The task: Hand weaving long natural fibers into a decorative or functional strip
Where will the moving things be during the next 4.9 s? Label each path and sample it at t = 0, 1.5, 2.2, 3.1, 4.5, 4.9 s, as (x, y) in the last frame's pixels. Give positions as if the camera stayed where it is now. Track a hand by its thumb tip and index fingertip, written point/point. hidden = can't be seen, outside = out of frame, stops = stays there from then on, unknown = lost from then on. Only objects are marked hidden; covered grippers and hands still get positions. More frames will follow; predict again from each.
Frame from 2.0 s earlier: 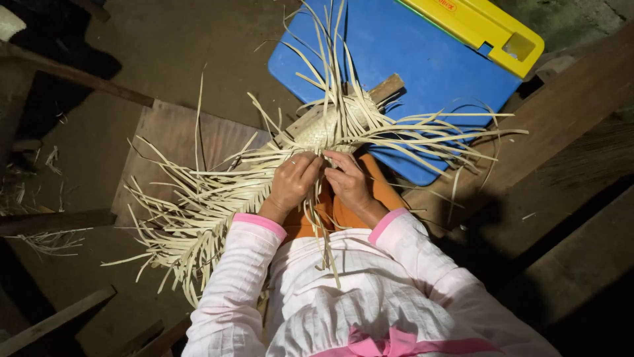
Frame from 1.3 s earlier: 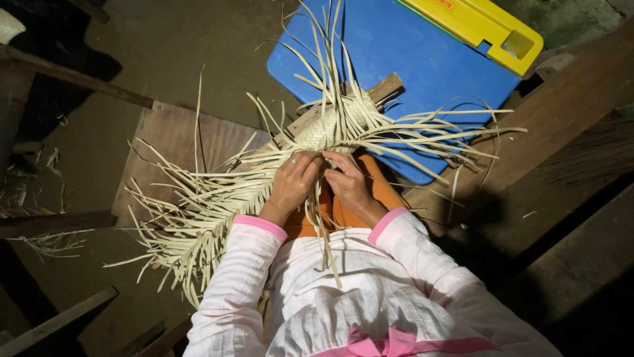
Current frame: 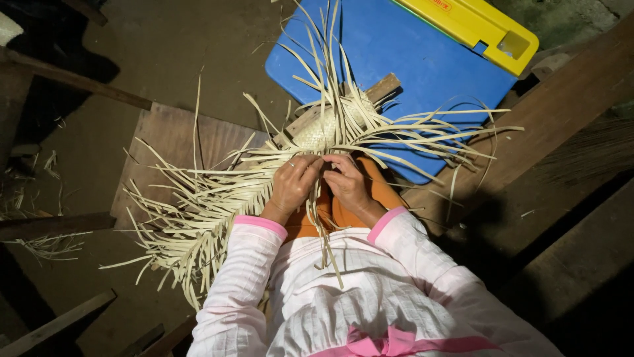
woven palm fiber strip with loose ends: (273, 177) (254, 187) (255, 186) (256, 187) (262, 183) (261, 182)
left hand: (321, 164)/(320, 161) (323, 176)/(321, 179) (323, 180)/(321, 182) (321, 177)/(322, 173) (321, 168)/(320, 168) (320, 167)/(319, 165)
right hand: (323, 172)/(318, 174) (324, 153)/(321, 153) (329, 154)/(328, 157) stops

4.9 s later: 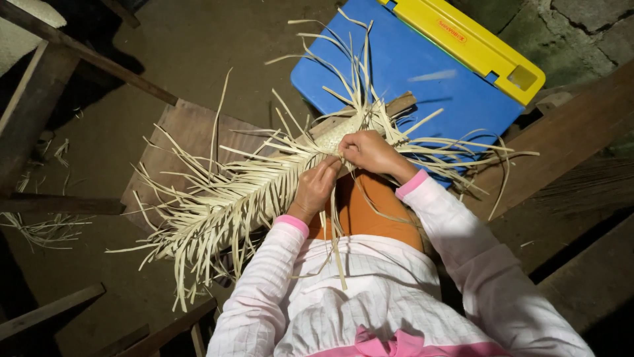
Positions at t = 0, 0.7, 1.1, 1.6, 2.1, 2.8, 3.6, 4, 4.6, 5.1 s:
right hand: (346, 153)/(345, 156) (345, 151)/(339, 155) (345, 154)/(342, 159) (343, 152)/(343, 155) (347, 135)/(344, 133) (354, 159)/(350, 155) (352, 178)/(346, 171) (355, 170)/(350, 168) (354, 172)/(351, 168) (364, 170)/(362, 167)

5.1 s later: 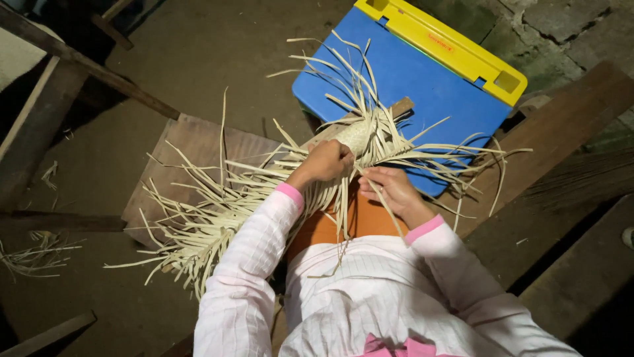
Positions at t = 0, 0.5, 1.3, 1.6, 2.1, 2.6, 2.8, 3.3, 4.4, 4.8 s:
left hand: (352, 159)/(350, 169) (344, 166)/(349, 173) (352, 163)/(351, 170) (352, 162)/(349, 169) (350, 161)/(350, 169) (350, 162)/(349, 170) (347, 163)/(348, 170) (350, 164)/(352, 161) (351, 147)/(350, 148) (348, 130)/(349, 131)
right hand: (367, 173)/(365, 171) (368, 170)/(366, 175) (359, 185)/(358, 179) (353, 188)/(358, 180) (370, 151)/(367, 145) (371, 153)/(369, 154) (379, 179)/(369, 173) (353, 175)/(356, 166) (357, 158)/(356, 152) (355, 153)/(353, 148)

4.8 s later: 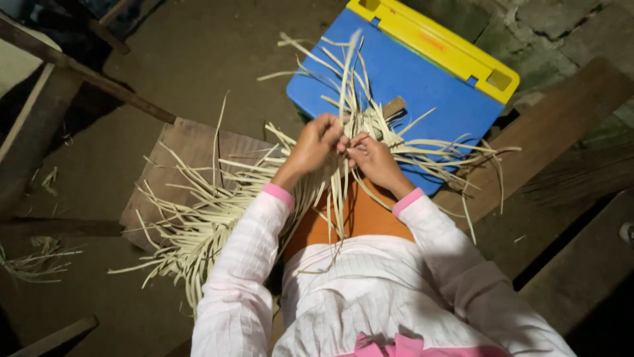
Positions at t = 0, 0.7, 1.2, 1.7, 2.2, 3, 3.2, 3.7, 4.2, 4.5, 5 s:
left hand: (342, 129)/(343, 130) (327, 133)/(328, 121) (328, 133)/(330, 128) (335, 153)/(340, 149) (329, 163)/(332, 161) (330, 160)/(335, 161) (332, 154)/(335, 156) (330, 157)/(335, 158) (330, 155)/(334, 156) (333, 153)/(337, 154) (337, 151)/(339, 152)
right hand: (350, 151)/(349, 146) (344, 144)/(343, 139) (351, 150)/(349, 144) (350, 169)/(346, 161) (343, 155)/(343, 156) (342, 150)/(342, 151) (343, 147)/(345, 149) (342, 154)/(344, 154) (346, 153)/(342, 148) stops

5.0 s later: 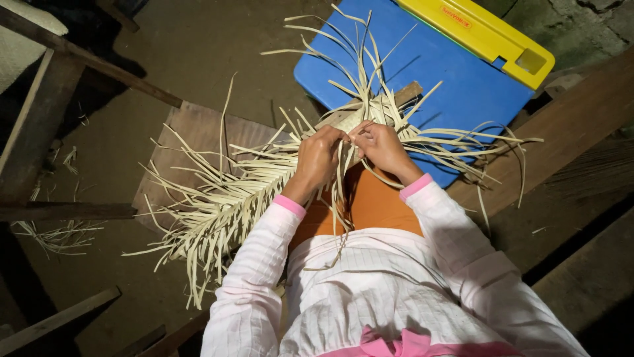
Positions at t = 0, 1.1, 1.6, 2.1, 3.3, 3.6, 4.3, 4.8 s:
left hand: (343, 141)/(346, 142) (342, 144)/(342, 141) (345, 147)/(347, 147) (352, 152)/(351, 150) (353, 149)/(352, 147) (340, 119)/(343, 118) (357, 141)/(354, 141) (356, 141)/(354, 140)
right hand: (352, 141)/(347, 138) (357, 150)/(353, 143) (358, 154)/(353, 147) (359, 155)/(359, 151) (362, 166)/(354, 159) (362, 156)/(358, 146) (361, 152)/(360, 154) (356, 149)/(357, 153)

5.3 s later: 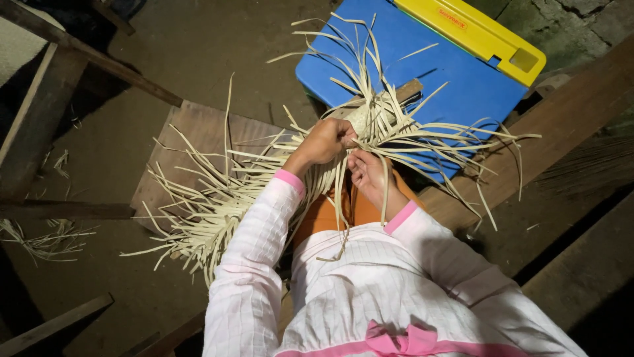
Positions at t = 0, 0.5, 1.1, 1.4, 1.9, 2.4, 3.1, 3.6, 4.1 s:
left hand: (356, 143)/(350, 143) (353, 142)/(350, 140) (351, 127)/(349, 129) (321, 143)/(321, 144) (289, 114)/(289, 116) (310, 117)/(307, 120) (344, 104)/(342, 106) (354, 134)/(353, 135) (353, 141)/(351, 142)
right hand: (355, 150)/(356, 152) (354, 152)/(356, 153) (355, 144)/(351, 134) (383, 127)/(375, 125) (408, 121)/(404, 117) (445, 109)/(444, 107) (365, 142)/(364, 131) (358, 160)/(352, 157) (355, 166)/(349, 163)

